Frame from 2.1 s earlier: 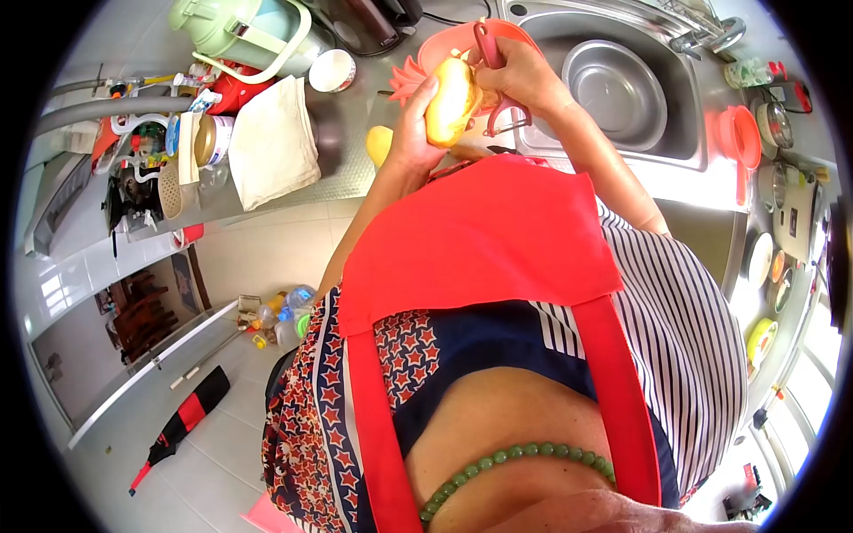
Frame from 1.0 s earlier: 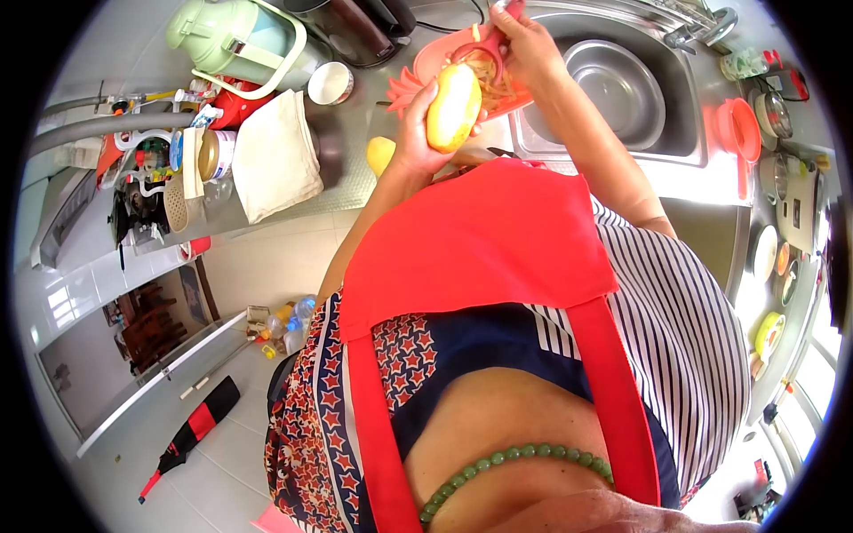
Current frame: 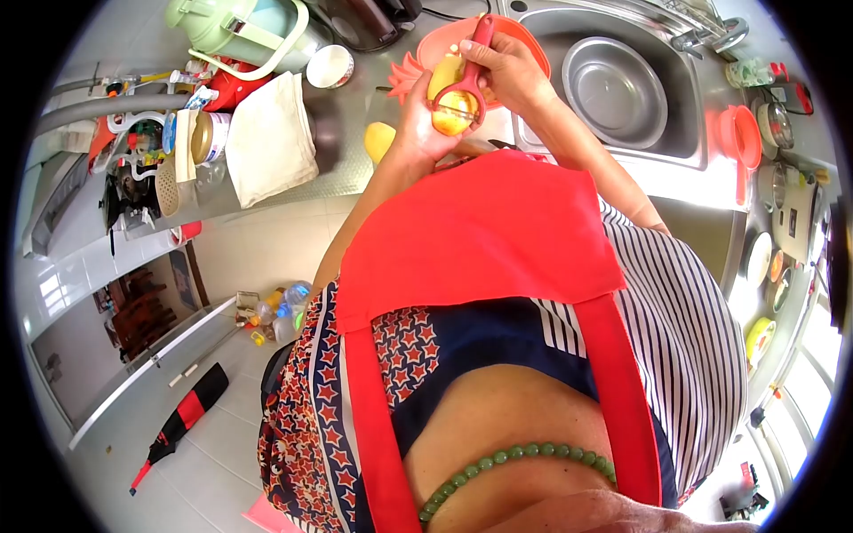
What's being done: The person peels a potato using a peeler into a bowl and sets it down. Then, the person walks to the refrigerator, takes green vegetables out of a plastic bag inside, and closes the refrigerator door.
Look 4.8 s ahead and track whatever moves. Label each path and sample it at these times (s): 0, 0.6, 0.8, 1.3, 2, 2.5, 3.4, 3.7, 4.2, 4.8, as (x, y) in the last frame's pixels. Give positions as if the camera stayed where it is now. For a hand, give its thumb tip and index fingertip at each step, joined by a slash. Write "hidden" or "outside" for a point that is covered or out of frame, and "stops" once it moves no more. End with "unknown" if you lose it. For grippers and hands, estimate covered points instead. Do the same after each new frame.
red Y-shaped peeler: (469, 77) (508, 37) (518, 43) (496, 71) (480, 71) (471, 74) (519, 26) (513, 32) (478, 64) (485, 51)
left hand: (428, 68)/(462, 67) (440, 72)/(478, 78) (427, 62)/(466, 65) (426, 65)/(453, 64) (420, 65)/(460, 65) (419, 59)/(453, 59) (427, 64)/(466, 69) (422, 67)/(461, 70) (421, 70)/(454, 69) (427, 71)/(472, 77)
right hand: (462, 44)/(461, 52) (518, 5)/(517, 10) (502, 17)/(501, 21) (471, 61)/(477, 53) (475, 44)/(472, 40) (465, 44)/(464, 47) (527, 8)/(528, 8) (507, 16)/(507, 15) (477, 34)/(472, 39) (486, 24)/(481, 24)

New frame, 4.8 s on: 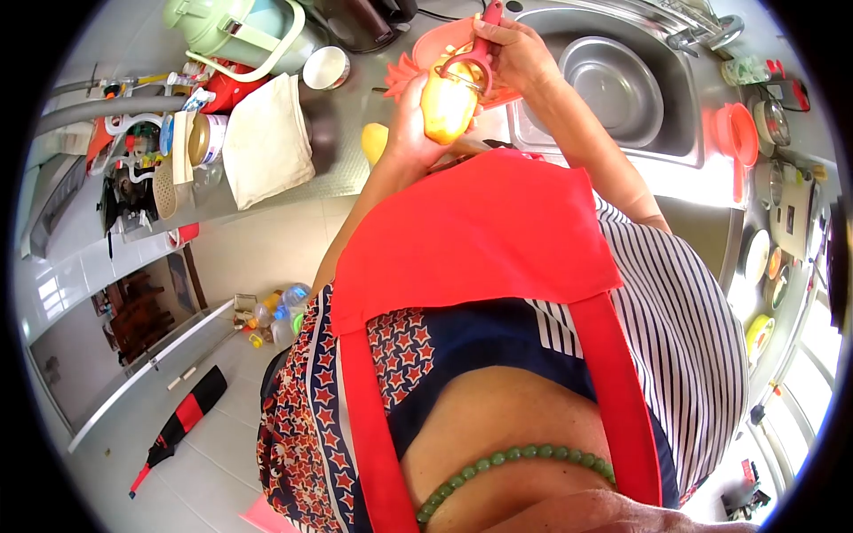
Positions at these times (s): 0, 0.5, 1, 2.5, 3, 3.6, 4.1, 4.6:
red Y-shaped peeler: (480, 51) (507, 36) (490, 75) (489, 54) (510, 37) (490, 85) (528, 41) (473, 76)
left hand: (422, 71)/(467, 76) (416, 77)/(455, 75) (410, 73)/(436, 63) (424, 68)/(466, 76) (421, 76)/(464, 79) (416, 75)/(436, 71) (411, 78)/(441, 73) (416, 78)/(443, 74)
right hand: (481, 23)/(476, 24) (507, 9)/(505, 9) (459, 55)/(464, 55) (483, 16)/(481, 18) (517, 12)/(522, 10) (461, 68)/(464, 68) (526, 10)/(528, 15) (467, 55)/(463, 35)

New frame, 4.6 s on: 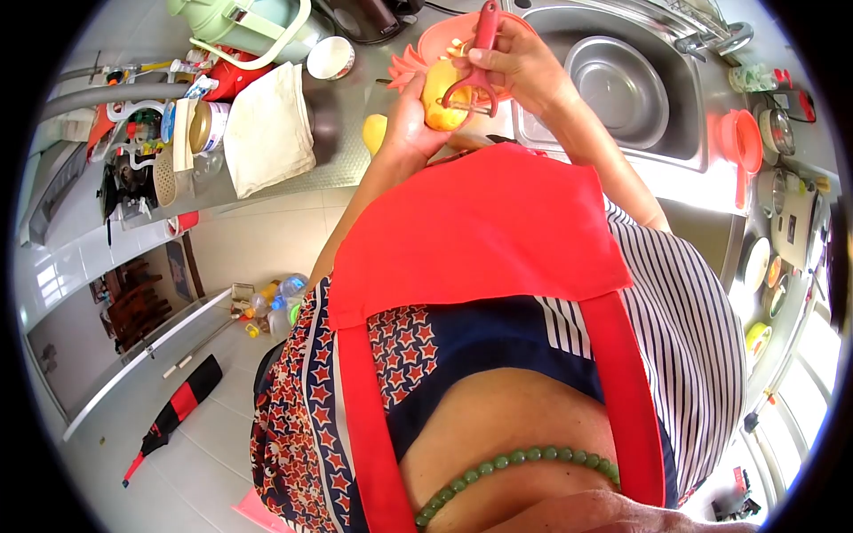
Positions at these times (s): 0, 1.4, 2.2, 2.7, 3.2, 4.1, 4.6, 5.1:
red Y-shaped peeler: (478, 69) (516, 43) (525, 39) (471, 72) (472, 61) (496, 42) (514, 45) (487, 76)
left hand: (420, 70)/(448, 67) (415, 64)/(439, 61) (416, 72)/(447, 72) (425, 70)/(452, 76) (424, 71)/(451, 78) (432, 74)/(466, 82) (416, 67)/(445, 66) (416, 72)/(435, 66)
right hand: (473, 48)/(470, 28) (496, 28)/(498, 23) (511, 22)/(513, 12) (466, 44)/(465, 30) (468, 40)/(469, 24) (494, 17)/(492, 9) (488, 34)/(487, 23) (466, 72)/(467, 69)

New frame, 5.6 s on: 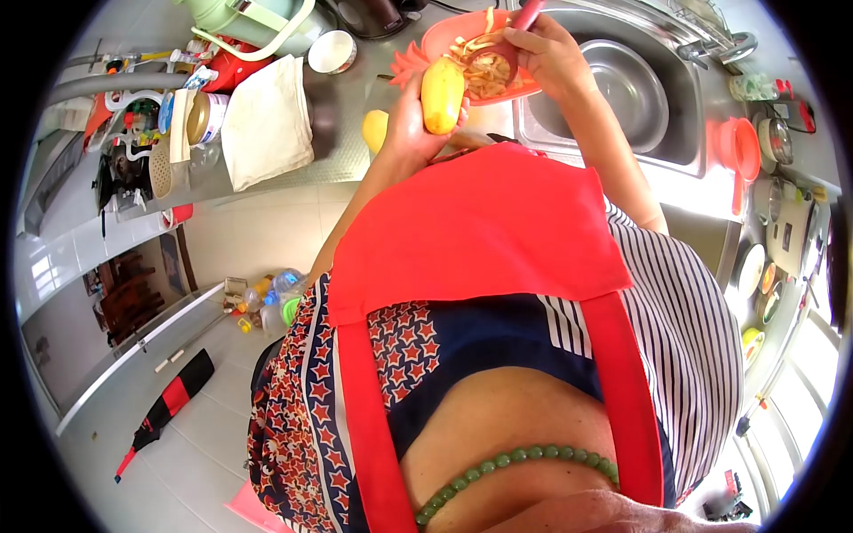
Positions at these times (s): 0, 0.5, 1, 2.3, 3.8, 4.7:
red Y-shaped peeler: (508, 45) (459, 80) (485, 52) (490, 75) (478, 55) (494, 60)
right hand: (500, 25)/(498, 16) (450, 65)/(450, 55) (482, 33)/(476, 28) (471, 63)/(473, 62) (477, 32)/(473, 30) (474, 48)/(478, 43)

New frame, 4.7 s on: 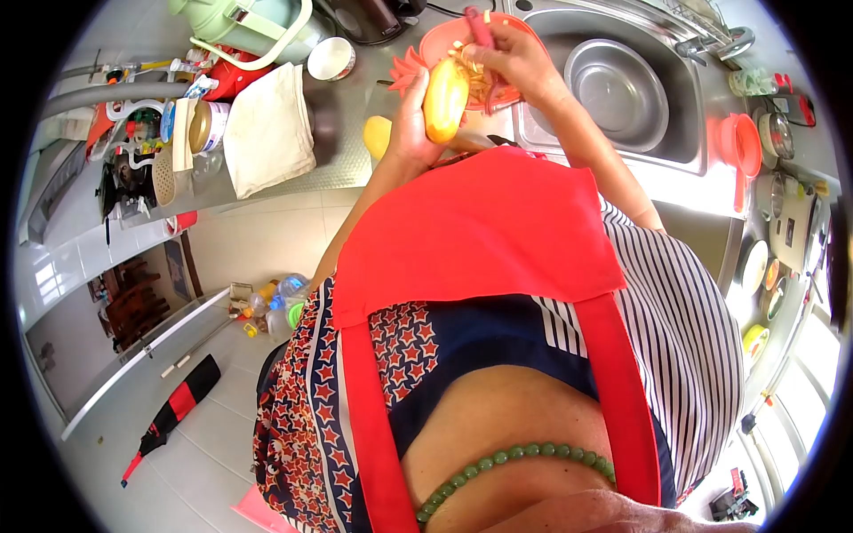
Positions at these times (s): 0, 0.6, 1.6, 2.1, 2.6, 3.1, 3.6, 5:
partly peeled potato: (446, 101) (441, 100) (450, 107) (462, 109) (457, 102) (450, 99) (459, 100) (455, 106)
red Y-shaped peeler: (490, 64) (522, 46) (463, 76) (499, 38) (536, 23) (494, 67) (510, 31) (483, 55)
left hand: (413, 69)/(452, 74) (408, 73)/(450, 75) (434, 66)/(476, 78) (442, 70)/(485, 84) (434, 67)/(473, 71) (447, 78)/(452, 61) (454, 82)/(466, 63) (433, 69)/(477, 79)
right hand: (471, 53)/(475, 48) (509, 30)/(507, 13) (464, 46)/(463, 31) (501, 16)/(507, 8) (532, 5)/outside (474, 63)/(477, 48) (517, 6)/outside (480, 27)/(476, 24)

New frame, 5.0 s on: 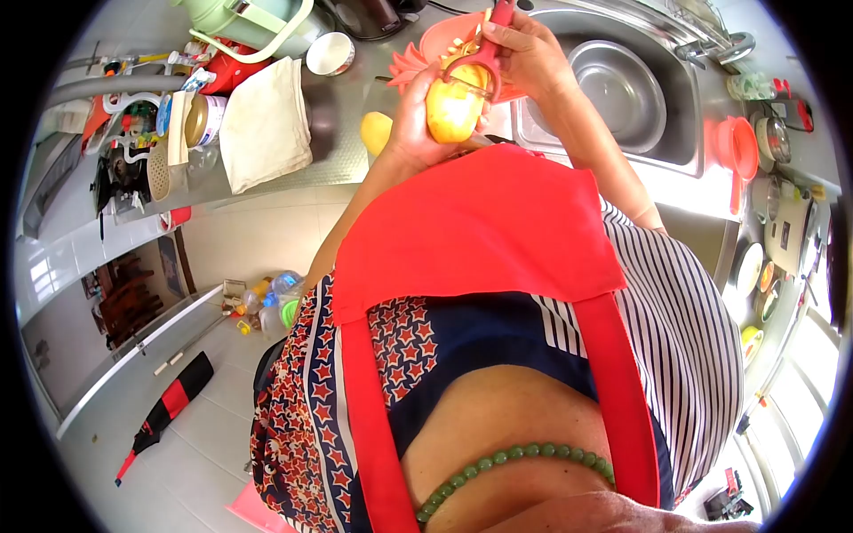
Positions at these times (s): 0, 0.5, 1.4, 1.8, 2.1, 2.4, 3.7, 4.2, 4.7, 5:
red Y-shaped peeler: (486, 52) (516, 30) (507, 35) (463, 81) (476, 62) (485, 54) (504, 55) (486, 56) (526, 29) (471, 82)
left hand: (434, 65)/(479, 76) (434, 71)/(476, 78) (421, 68)/(457, 69) (427, 69)/(461, 67) (431, 71)/(469, 74) (434, 72)/(474, 75) (418, 67)/(449, 69) (426, 69)/(461, 70) (418, 73)/(456, 71) (420, 69)/(454, 63)
right hand: (484, 24)/(480, 21) (519, 13)/(516, 10) (508, 12)/(512, 13) (459, 54)/(461, 52) (478, 33)/(472, 33) (487, 26)/(481, 24) (484, 48)/(497, 31) (490, 22)/(489, 18) (534, 6)/(537, 7) (465, 51)/(466, 47)

